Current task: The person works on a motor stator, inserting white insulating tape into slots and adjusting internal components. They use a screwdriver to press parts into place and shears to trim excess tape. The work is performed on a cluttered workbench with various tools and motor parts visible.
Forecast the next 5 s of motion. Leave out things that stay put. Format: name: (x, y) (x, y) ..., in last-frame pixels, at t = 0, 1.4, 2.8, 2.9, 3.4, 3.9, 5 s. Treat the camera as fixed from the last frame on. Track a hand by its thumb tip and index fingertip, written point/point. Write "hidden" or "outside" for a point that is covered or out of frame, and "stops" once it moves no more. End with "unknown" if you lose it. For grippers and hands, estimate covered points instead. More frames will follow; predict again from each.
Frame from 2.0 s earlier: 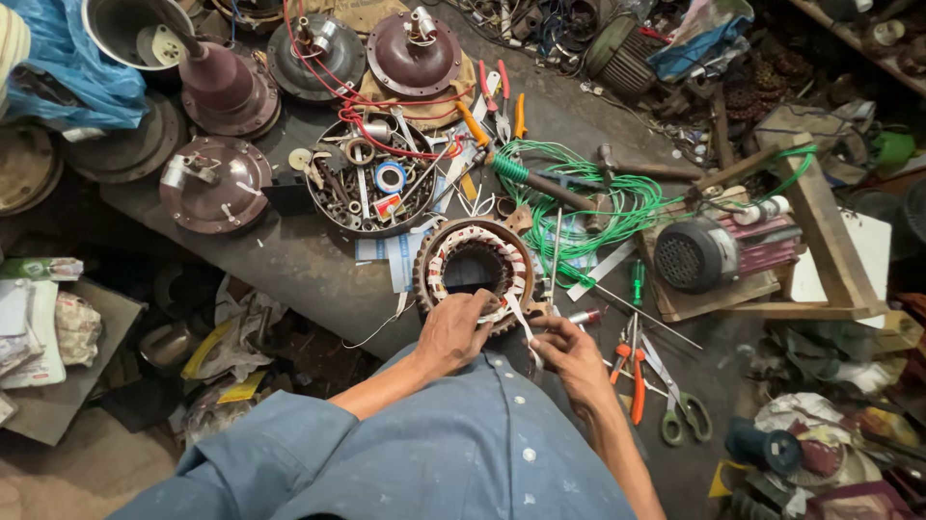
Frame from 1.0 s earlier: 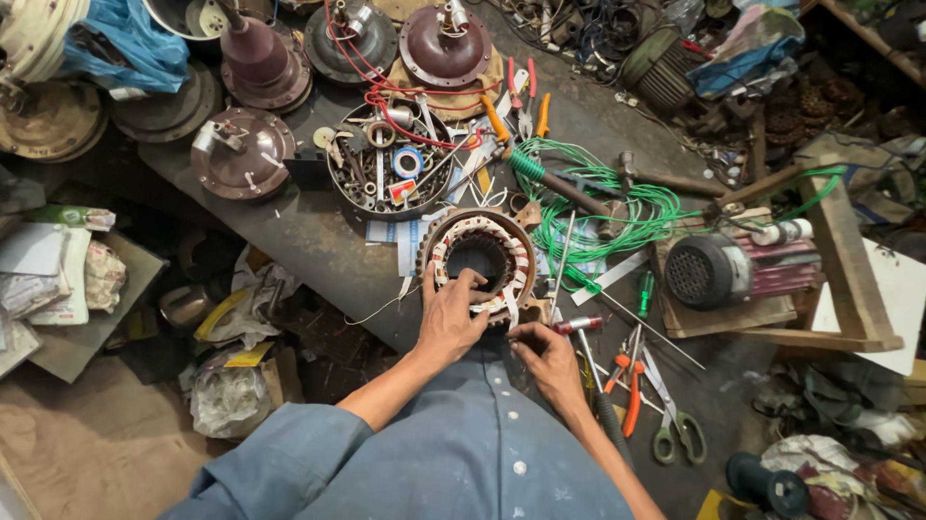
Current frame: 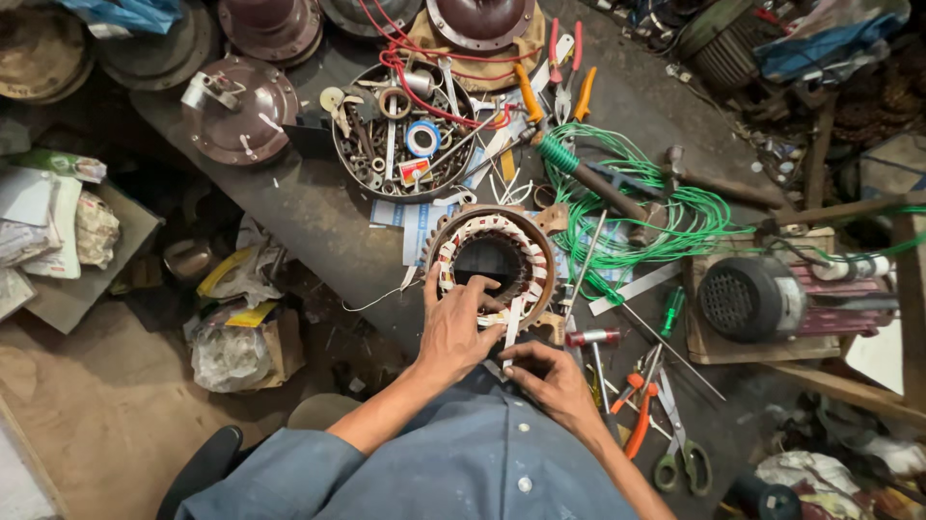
white insulating tape strip: (512, 326) (519, 319) (516, 324) (516, 325) (512, 326) (500, 345) (514, 336)
left hand: (501, 325)/(494, 284) (493, 319)/(499, 262) (487, 302)/(501, 262) (487, 299)/(505, 260) (489, 300)/(510, 265) (498, 303)/(509, 268) (481, 311)/(509, 290)
right hand: (509, 372)/(504, 358) (540, 367)/(528, 353) (531, 363)/(520, 354) (533, 363)/(519, 355) (519, 354)/(509, 347) (508, 356)/(501, 334) (521, 380)/(524, 364)

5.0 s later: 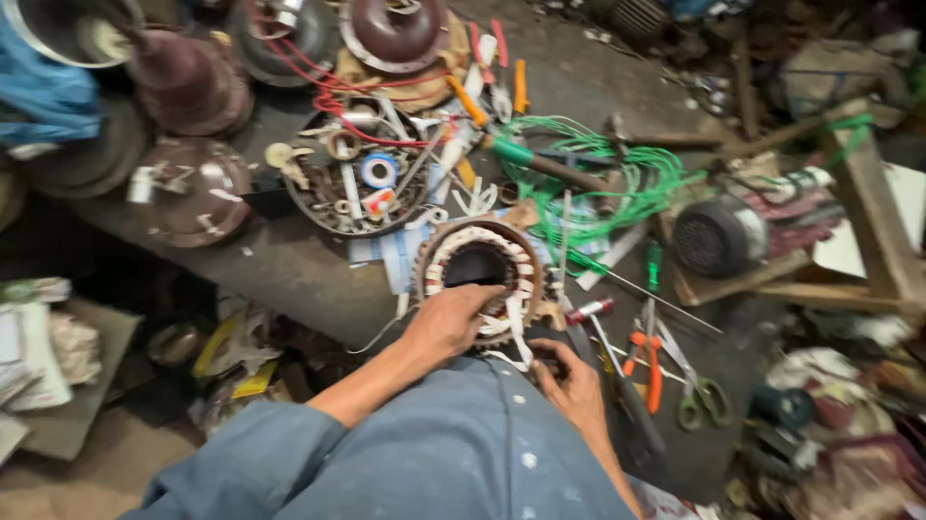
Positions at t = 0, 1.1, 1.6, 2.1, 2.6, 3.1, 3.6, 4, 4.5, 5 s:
left hand: (482, 313)/(502, 287) (487, 315)/(502, 287) (492, 312)/(505, 285) (494, 298)/(505, 271) (535, 286)/(540, 246) (512, 274)/(520, 263) (513, 292)/(510, 294) (515, 281)/(527, 297) (522, 288)/(537, 301) (489, 303)/(486, 292)
right hand: (537, 366)/(536, 349) (583, 338)/(585, 329) (618, 305)/(624, 305) (620, 313)/(626, 312) (641, 288)/(631, 273) (542, 276)/(536, 259) (557, 296)/(524, 273) (545, 286)/(522, 267) (550, 293)/(533, 273) (541, 299)/(529, 287)

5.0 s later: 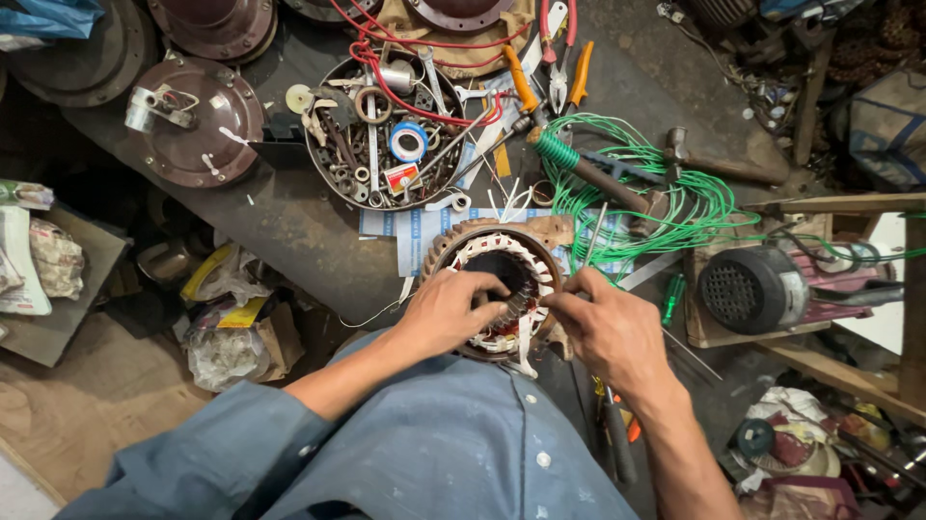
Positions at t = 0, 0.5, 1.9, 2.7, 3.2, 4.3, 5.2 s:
left hand: (502, 309)/(501, 294) (480, 319)/(481, 310) (521, 348)/(509, 345) (512, 356)/(493, 344) (512, 353)/(491, 341) (506, 355)/(488, 342) (502, 352)/(483, 344)
right hand: (558, 317)/(548, 302) (537, 311)/(518, 303) (553, 333)/(533, 321) (553, 327)/(538, 307) (549, 318)/(535, 301) (531, 346)/(544, 331) (525, 355)/(537, 359)

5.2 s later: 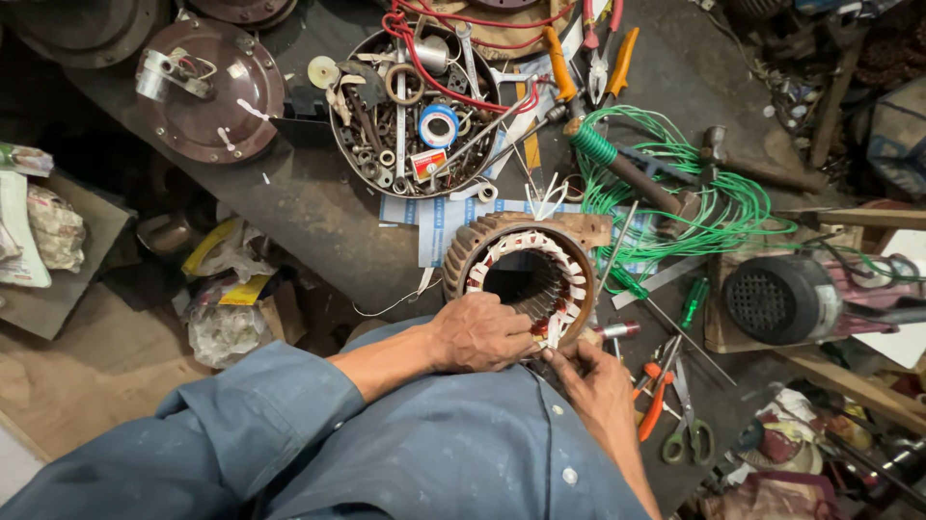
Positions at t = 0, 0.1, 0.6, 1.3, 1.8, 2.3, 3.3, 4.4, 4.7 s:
white insulating tape strip: (554, 332) (554, 334) (554, 343) (546, 347) (549, 358) (545, 341) stops
left hand: (530, 355)/(510, 345) (525, 355)/(519, 345) (526, 353)/(512, 345) (553, 331)/(534, 329) (548, 332)/(529, 326) (533, 358)/(508, 348) (535, 353)/(515, 343) stops
right hand: (550, 357)/(560, 361) (547, 363)/(554, 371) (549, 370)/(556, 372) (544, 370)/(546, 373) (562, 370)/(559, 364) (595, 339)/(593, 317) (577, 314)/(553, 295) (554, 309)/(554, 306) (545, 304)/(541, 300)

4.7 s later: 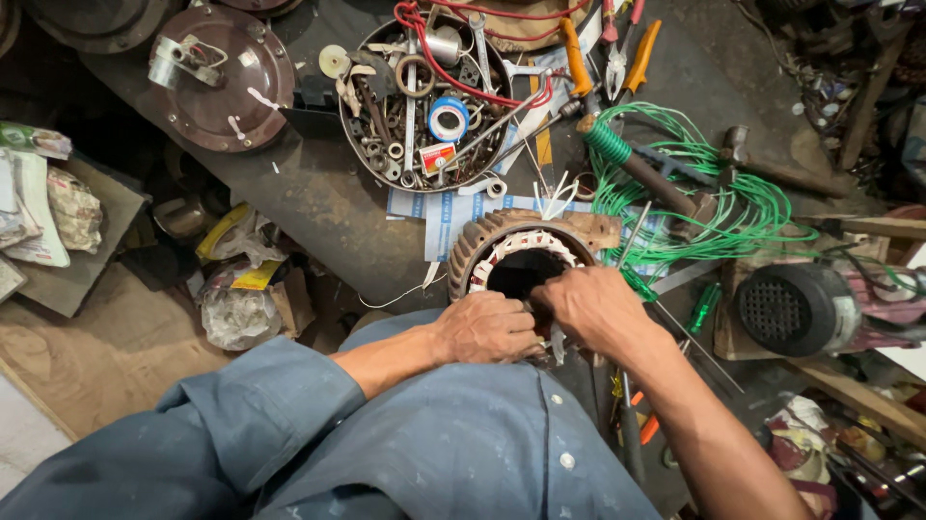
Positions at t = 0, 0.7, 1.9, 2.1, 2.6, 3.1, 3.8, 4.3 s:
motor stator in round ribbed housing: (524, 280) (521, 282) (509, 287) (508, 286) (508, 287) (510, 284) (513, 275) (503, 274)
left hand: (535, 355)/(523, 341) (531, 353)/(513, 342) (513, 347)/(500, 343) (513, 345)/(500, 341) (513, 347)/(505, 342) (517, 343)/(502, 337) (508, 371)/(511, 362) (527, 366)/(557, 354)
right hand: (553, 305)/(549, 301) (543, 310)/(541, 304) (514, 283)/(521, 281) (518, 281)/(522, 278) (521, 292)/(527, 286) (518, 277)/(524, 275) (526, 280)/(522, 272) (523, 288)/(510, 273)

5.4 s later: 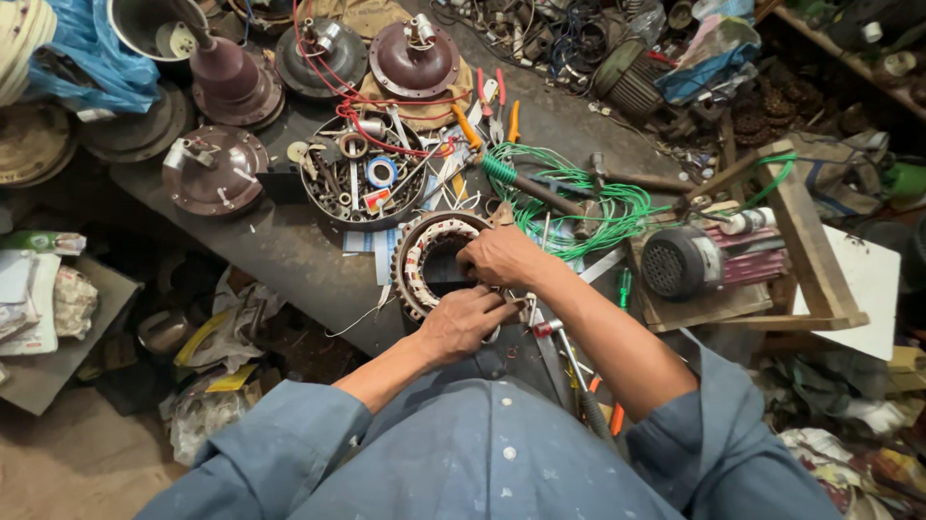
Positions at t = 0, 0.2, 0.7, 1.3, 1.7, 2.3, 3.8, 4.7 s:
white insulating tape strip: hidden hidden (462, 316) (441, 308) (441, 300) (425, 298) stops
left hand: (491, 325)/(518, 302) (483, 331)/(513, 309) (457, 297)/(472, 280) (444, 284)/(447, 274) (446, 284)/(444, 270) (439, 280)/(439, 269) stops
right hand: (475, 273)/(474, 271) (477, 272)/(473, 266) (473, 270)/(475, 268) (464, 270)/(474, 269) (464, 274)/(473, 273) (466, 284)/(474, 281) (469, 277)/(472, 273) (464, 270)/(454, 268)

